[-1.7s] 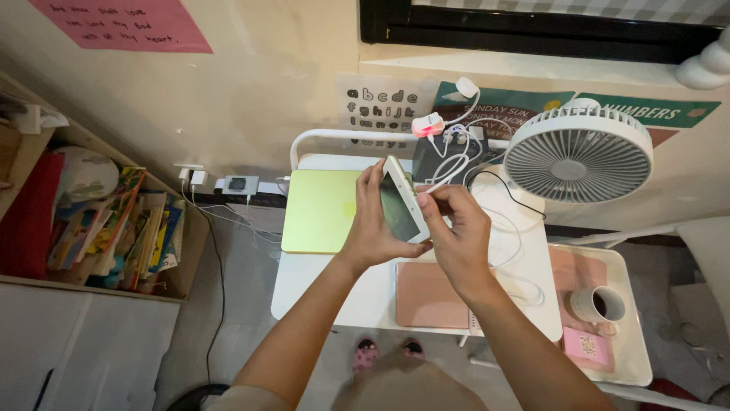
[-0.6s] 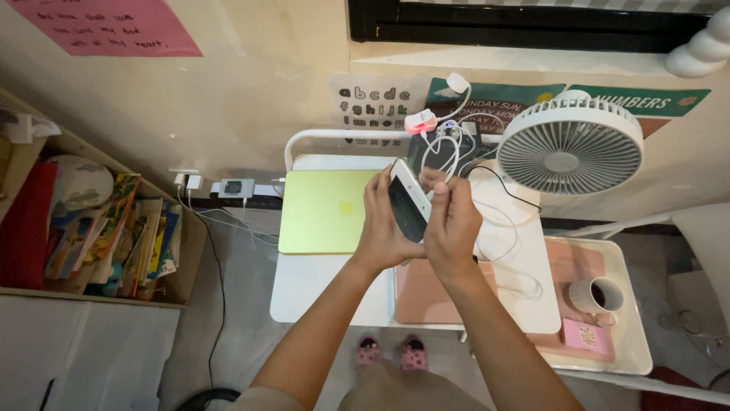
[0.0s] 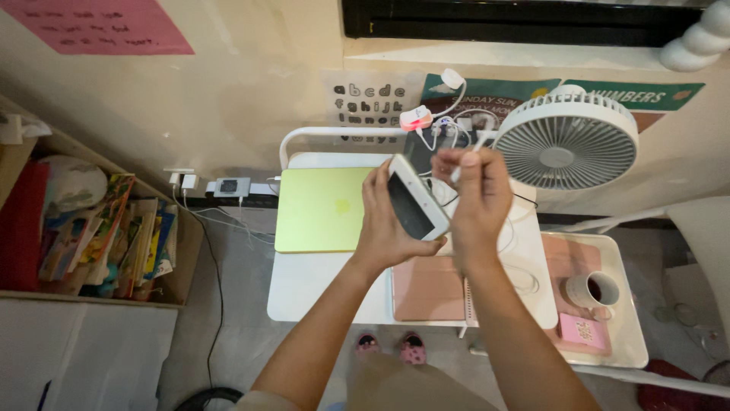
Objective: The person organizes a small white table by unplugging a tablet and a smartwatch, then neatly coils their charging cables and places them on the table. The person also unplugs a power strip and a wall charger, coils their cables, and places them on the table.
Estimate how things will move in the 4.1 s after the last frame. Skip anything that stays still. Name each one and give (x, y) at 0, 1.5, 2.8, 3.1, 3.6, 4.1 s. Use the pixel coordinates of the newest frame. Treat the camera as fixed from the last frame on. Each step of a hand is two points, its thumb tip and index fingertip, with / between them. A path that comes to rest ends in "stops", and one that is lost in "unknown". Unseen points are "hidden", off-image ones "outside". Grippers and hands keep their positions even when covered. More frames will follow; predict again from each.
white tablet: (417, 200) (339, 271) (335, 282) stops
white charging cable: (474, 151) (413, 237) (418, 227) (436, 194) (429, 164) (427, 148)
left hand: (440, 242)/(382, 161) (354, 305)/(353, 238) (350, 318)/(353, 251) (421, 255)/(399, 197) (422, 185)/(420, 166) (411, 161)/(416, 155)
right hand: (473, 160)/(460, 163) (432, 252)/(437, 252) (444, 225)/(442, 227) (444, 193)/(442, 193) (444, 157)/(435, 159) (450, 110)/(451, 106)

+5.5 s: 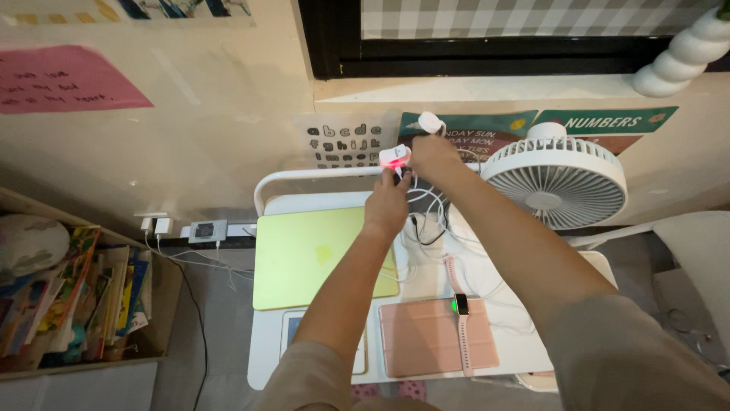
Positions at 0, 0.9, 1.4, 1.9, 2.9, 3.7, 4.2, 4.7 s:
white charging cable: (422, 196) (419, 206) (423, 219) (403, 230) (304, 263) (289, 269) (309, 312) (298, 345)
left hand: (400, 196)/(409, 175) (398, 204)/(404, 182) (399, 210)/(407, 190) (378, 224)/(390, 232) (232, 238)/(262, 261) (243, 258)/(261, 257) (244, 288)/(263, 297) (253, 335)/(244, 346)
right hand: (415, 164)/(422, 158) (441, 191)/(435, 190) (449, 214)/(445, 213) (451, 210)/(447, 206) (382, 258)/(391, 257) (365, 276)/(371, 271) (340, 310)/(341, 304) (348, 322)/(337, 301)

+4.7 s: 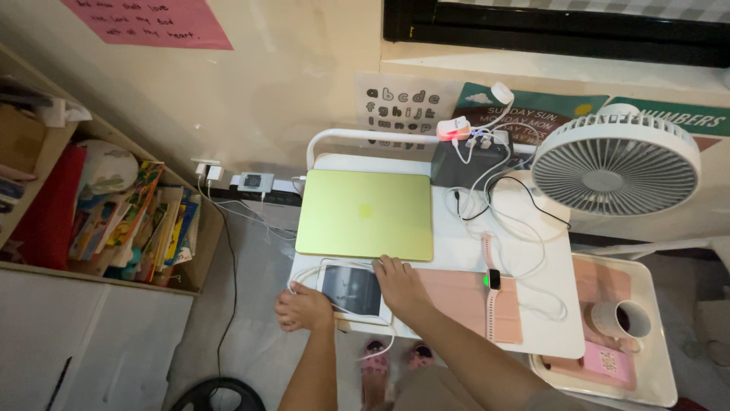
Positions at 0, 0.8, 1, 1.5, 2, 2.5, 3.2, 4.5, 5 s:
white charging cable: (336, 295) (339, 260) stops
white gooseneck USB lamp: (502, 94) (502, 94) (502, 94) (502, 94) (502, 94) (502, 94) (502, 94) (499, 110) (489, 107)
left hand: (293, 282)/(283, 292) (299, 266)/(293, 272) (303, 269)/(297, 272) (313, 249)/(292, 249) (358, 177)/(390, 156) (447, 171)/(446, 154) (477, 147)/(487, 137) (479, 152)/(484, 146) (474, 153)/(478, 143)
right hand: (386, 282)/(377, 261) (387, 283)/(390, 279) (398, 263)/(409, 260) (403, 256)/(413, 251) (523, 195)/(507, 181) (524, 188)/(518, 180) (508, 170)/(514, 140) (499, 150)/(500, 145) (503, 142)/(506, 136)

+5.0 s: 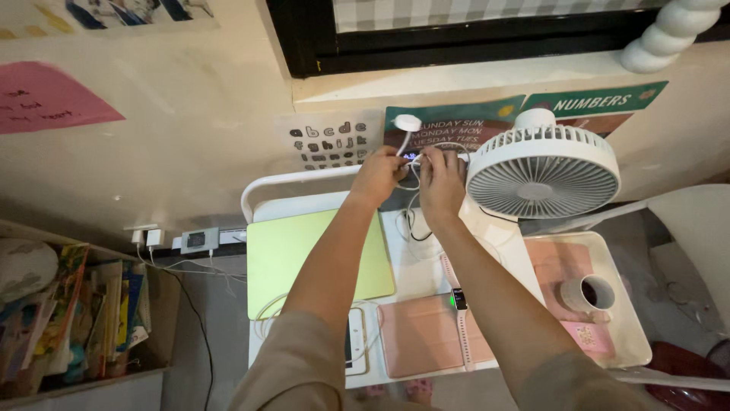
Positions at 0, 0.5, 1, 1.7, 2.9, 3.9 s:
small white charger with red indicator light: hidden (379, 195) (384, 232) (404, 249) (406, 260) (406, 280)
white gooseneck USB lamp: (407, 123) (356, 125) (371, 162) (396, 175) (424, 243) (417, 244)
left hand: (402, 172)/(404, 160) (386, 176)/(379, 156) (390, 219)/(382, 188) (407, 234)/(398, 204) (411, 267)/(398, 250) (391, 266)/(381, 251)
right hand: (423, 160)/(425, 154) (411, 181)/(411, 185) (406, 225)/(403, 236) (434, 239)/(422, 241) (409, 261)/(410, 252) (422, 271)/(422, 255)

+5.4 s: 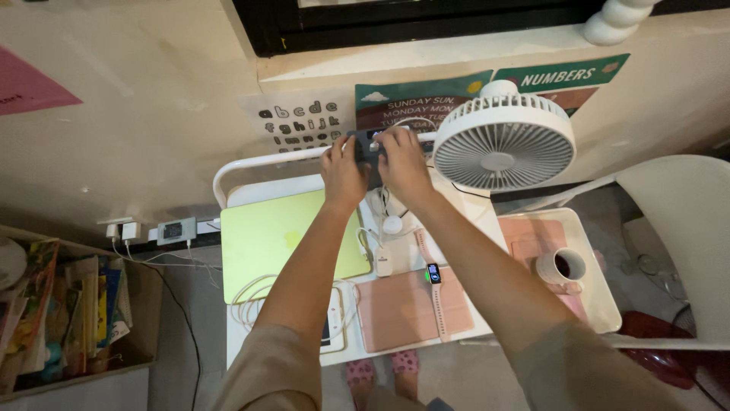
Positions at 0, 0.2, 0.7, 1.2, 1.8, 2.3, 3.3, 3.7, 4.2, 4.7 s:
white USB charging cable: (456, 217) (388, 198) (392, 190) (439, 212) (421, 187) (404, 148) (401, 180) (387, 198) (444, 215) (449, 224)
left hand: (367, 169)/(351, 137) (373, 165)/(356, 129) (378, 163)/(369, 128) (379, 163)/(372, 131) (378, 164)/(368, 126) (380, 149)/(398, 148) (320, 124)/(321, 112) (292, 143)/(291, 134) (391, 177)/(395, 169) (440, 237)/(446, 232)
right hand: (384, 158)/(379, 140) (378, 159)/(382, 142) (373, 152)/(370, 132) (378, 154)/(379, 145) (369, 107)/(374, 99) (426, 123)/(419, 110) (455, 240)/(451, 235) (472, 243)/(472, 232) (476, 267)/(484, 249) (471, 269)/(472, 263)

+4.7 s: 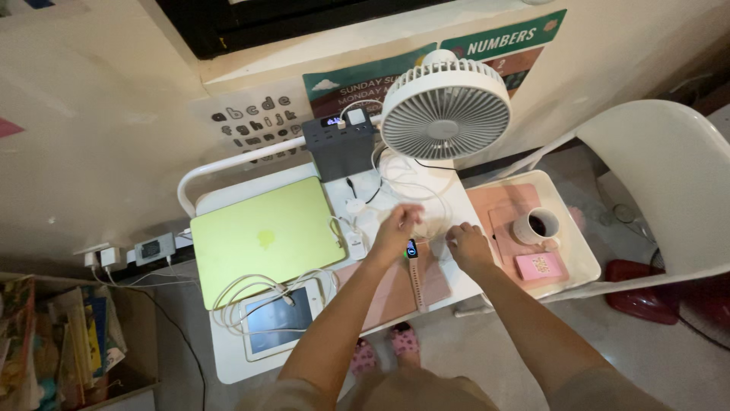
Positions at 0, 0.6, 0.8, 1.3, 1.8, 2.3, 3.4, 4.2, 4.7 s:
white USB charging cable: (424, 203) (434, 216) (430, 215) (423, 209) (431, 211) (434, 216) stops
smartwatch with pink strap: (411, 249) (411, 249) (405, 224) (400, 251) (404, 259) (398, 244) stops
left hand: (414, 215)/(420, 210) (431, 262)/(430, 241) (423, 260)/(420, 242) (420, 239)/(421, 238) (421, 227)/(428, 214) (440, 263)/(441, 247) (437, 315)/(435, 249) (438, 313)/(435, 246) (436, 316)/(447, 254)
right hand: (451, 244)/(450, 238) (454, 269)/(452, 261) (453, 270)/(450, 262) (444, 238)/(435, 227) (446, 230)/(448, 224) (456, 278)/(454, 258) (459, 267)/(463, 264) stops

